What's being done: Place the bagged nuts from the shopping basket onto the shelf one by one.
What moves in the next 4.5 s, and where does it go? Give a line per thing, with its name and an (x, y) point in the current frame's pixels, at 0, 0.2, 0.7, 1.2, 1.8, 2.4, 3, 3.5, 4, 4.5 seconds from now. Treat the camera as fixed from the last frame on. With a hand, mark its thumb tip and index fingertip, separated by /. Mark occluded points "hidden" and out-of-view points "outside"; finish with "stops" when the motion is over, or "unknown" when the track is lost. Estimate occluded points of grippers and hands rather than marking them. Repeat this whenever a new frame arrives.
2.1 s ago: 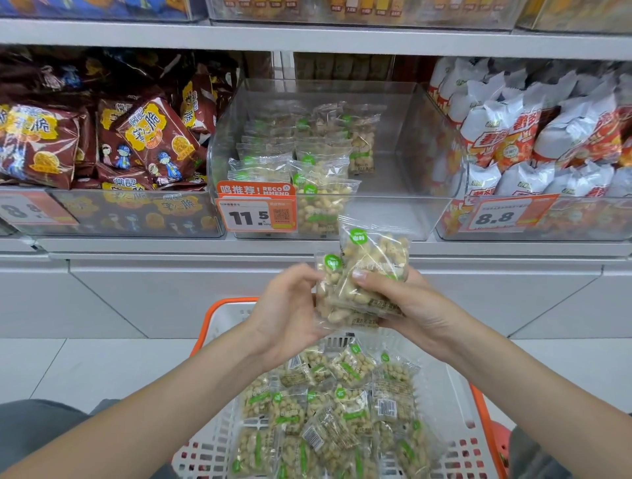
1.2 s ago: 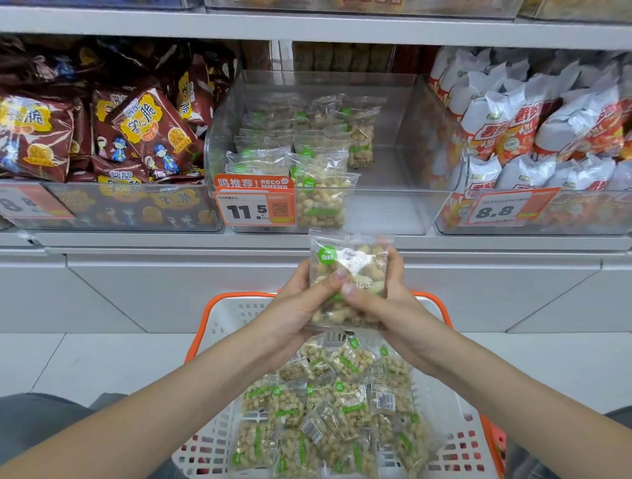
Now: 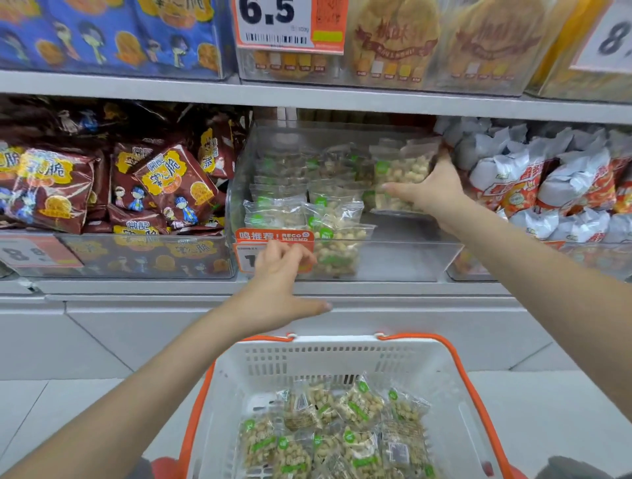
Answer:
clear peanut bag with green label: (403, 178) (388, 183) (381, 203) (379, 204) (383, 210) stops
clear peanut bag with green label: (297, 407) (297, 407) (297, 407) (297, 407) (297, 407) (292, 407) (301, 398) (323, 338) (345, 332) (326, 337)
clear peanut bag with green label: outside outside outside outside outside (332, 476) (348, 437) (418, 383) (434, 357) (388, 354)
left hand: (334, 303)/(320, 263) (329, 305)/(320, 264) (329, 306)/(321, 263) (324, 305)/(317, 257) (302, 378)/(298, 336) (322, 403)/(292, 405) (296, 394)/(297, 385) (341, 326)/(338, 330) (350, 317)/(364, 318) (373, 360)/(378, 346)
right hand: (379, 185)/(420, 150) (363, 194)/(397, 171) (358, 215)/(374, 204) (370, 224)/(396, 190) (393, 374)/(395, 338) outside/(343, 448) (343, 459)/(357, 436) (391, 364)/(403, 349) (394, 358)/(394, 325) (383, 383)/(369, 322)

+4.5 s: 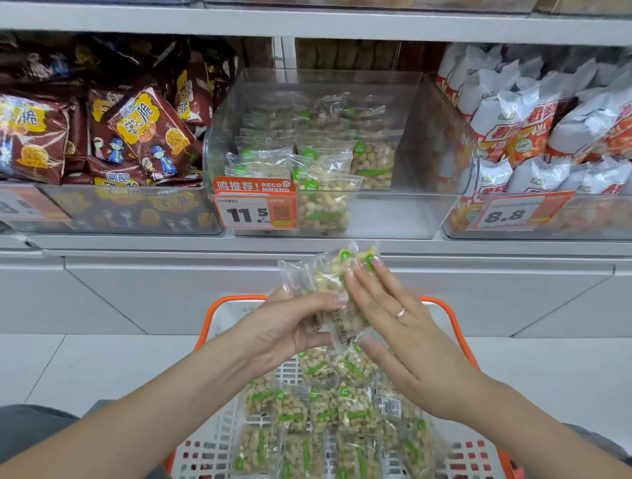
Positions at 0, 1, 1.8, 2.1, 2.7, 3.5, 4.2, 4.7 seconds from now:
clear peanut bag with green label: (348, 291) (373, 309) (378, 282) (413, 133) (383, 166) (379, 174) stops
clear peanut bag with green label: (260, 395) (260, 395) (260, 395) (260, 395) (260, 395) (260, 395) (260, 395) (259, 380)
left hand: (348, 308)/(354, 295) (392, 331)/(372, 300) (399, 322)/(358, 260) (320, 223)/(287, 205) (315, 232)/(290, 208) (316, 236)/(291, 212) (308, 334)/(306, 322) (274, 391)/(243, 383)
right hand: (355, 329)/(344, 270) (375, 280)/(372, 261) (363, 295)/(388, 224) (394, 127)/(448, 94) (361, 185)/(411, 148) (367, 190)/(388, 167) (367, 294)/(378, 295) (355, 365)/(374, 342)

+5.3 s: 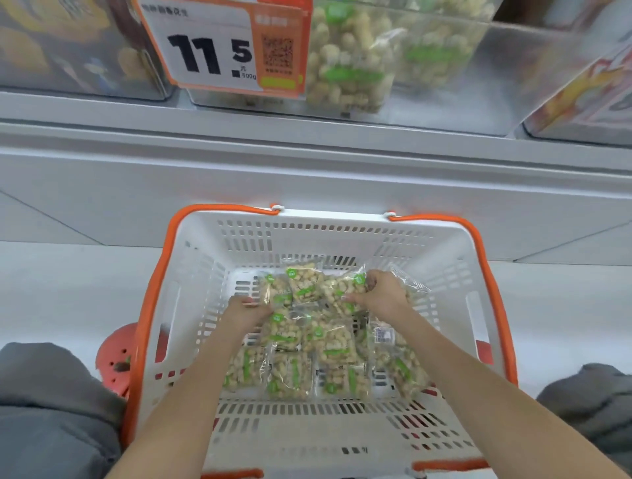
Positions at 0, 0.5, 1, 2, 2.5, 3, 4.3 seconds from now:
clear peanut bag with green label: (275, 291) (291, 286) (285, 271) (471, 168) hidden hidden hidden
clear peanut bag with green label: (345, 292) (353, 316) (349, 313) (452, 205) (485, 231) outside outside
left hand: (276, 310)/(263, 304) (300, 297)/(269, 291) (285, 276)/(283, 271) (446, 294)/(441, 141) (488, 326)/(492, 94) (360, 130)/(341, 38) (351, 131)/outside
right hand: (342, 298)/(367, 291) (351, 321)/(359, 299) (346, 312)/(359, 283) (441, 254)/(585, 34) (464, 254)/(550, 34) outside outside

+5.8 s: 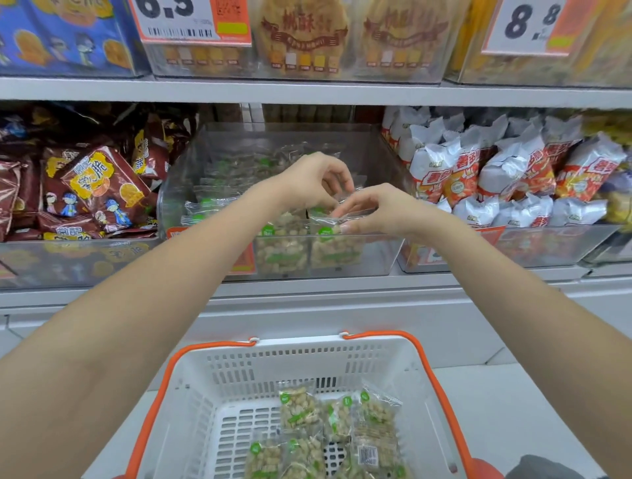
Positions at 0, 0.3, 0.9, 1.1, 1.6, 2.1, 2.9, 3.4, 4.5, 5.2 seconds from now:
clear peanut bag with green label: (265, 459) (265, 459) (265, 459) (265, 459) (261, 459) (263, 465) (277, 324) hidden hidden hidden
clear peanut bag with green label: outside outside outside outside outside outside (311, 339) (217, 315) (228, 222) (221, 134)
left hand: (338, 212)/(348, 195) (342, 214)/(356, 207) (332, 221)/(337, 191) (283, 286)/(289, 270) (247, 464)/(248, 437) (262, 468)/(247, 463) (287, 295)/(293, 283) (261, 361)/(234, 272) (228, 263)/(194, 199) (220, 267)/(210, 217)
right hand: (338, 232)/(332, 219) (336, 230)/(357, 187) (344, 227)/(359, 190) (356, 279)/(359, 254) (331, 463)/(333, 429) outside/(306, 471) (311, 343)/(327, 315) (232, 331)/(251, 309) (218, 226)/(261, 193) (210, 129)/(243, 113)

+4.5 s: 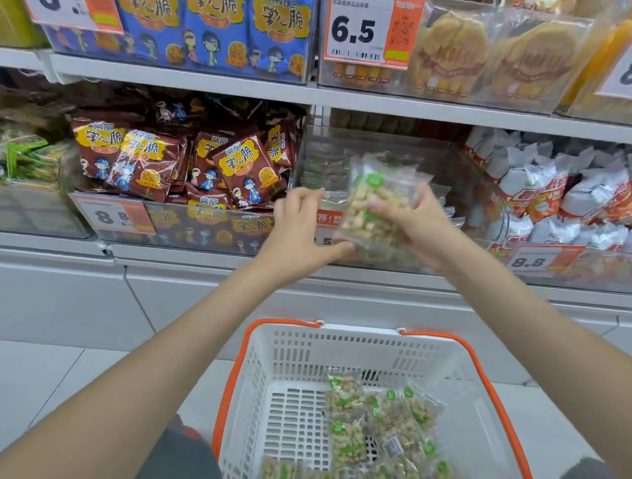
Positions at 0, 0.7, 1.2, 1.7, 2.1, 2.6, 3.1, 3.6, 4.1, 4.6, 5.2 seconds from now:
clear peanut bag with green label: (377, 207) (329, 137) (326, 145) (326, 146) (324, 146) (322, 144) (323, 147) (330, 148) stops
clear peanut bag with green label: outside outside outside outside outside outside outside outside outside outside (362, 357)
clear peanut bag with green label: (398, 440) (398, 440) (398, 440) (398, 440) (398, 440) (398, 440) (398, 440) (398, 440) (399, 436) (395, 439) (411, 309)
left hand: (354, 243)/(326, 187) (319, 249)/(323, 205) (317, 247)/(323, 205) (317, 247)/(323, 204) (317, 248)/(323, 205) (316, 247)/(323, 206) (316, 249)/(323, 207) (314, 264)/(329, 233) (299, 474)/(307, 432) (287, 477)/(296, 462) (365, 330)/(367, 333)
right hand: (363, 210)/(379, 189) (319, 130)/(342, 120) (317, 139)/(349, 119) (318, 148)/(336, 124) (325, 148)/(343, 128) (332, 138)/(350, 134) (330, 143)/(353, 140) (389, 239)/(406, 226) (399, 437)/(422, 413) (390, 444)/(418, 426) (423, 323)/(423, 290)

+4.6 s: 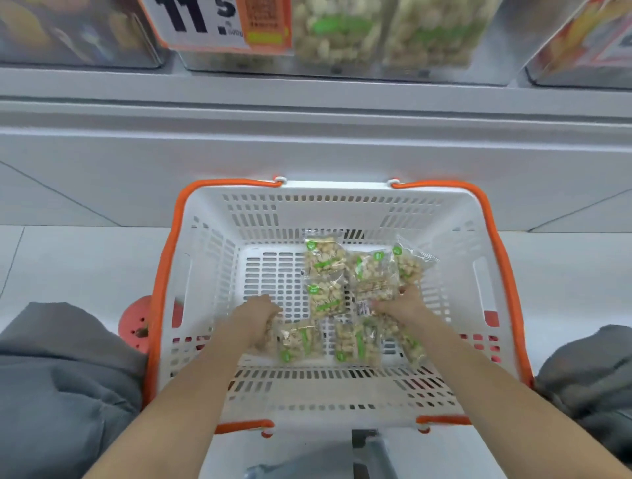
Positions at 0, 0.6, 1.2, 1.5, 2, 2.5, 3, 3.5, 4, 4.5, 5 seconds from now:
clear peanut bag with green label: (265, 336) (303, 272) (276, 12) (317, 84) (335, 100) hidden hidden (409, 60) (367, 307) (410, 311) (417, 69)
clear peanut bag with green label: (376, 291) (483, 168) (380, 103) (439, 115) (526, 98) hidden (454, 108) (473, 114) (420, 225) (446, 232) (475, 151)
left hand: (261, 334)/(271, 320) (312, 193)/(315, 198) (367, 186)/(327, 90) (375, 196)/(355, 123) (276, 19)/(383, 97) outside/(375, 82) (448, 109)/(394, 133) (388, 128)/(385, 137) (413, 283)/(392, 231) (420, 261)/(409, 200) (414, 211)/(390, 137)
right hand: (367, 304)/(401, 283) (414, 175)/(423, 103) (401, 238)/(392, 76) (398, 207)/(460, 12) (468, 202)/(484, 22) (615, 87)/outside (418, 166)/(432, 9) (403, 128)/(381, 121) (386, 257)/(378, 55) (426, 94)/(405, 158) (487, 119)/(455, 55)

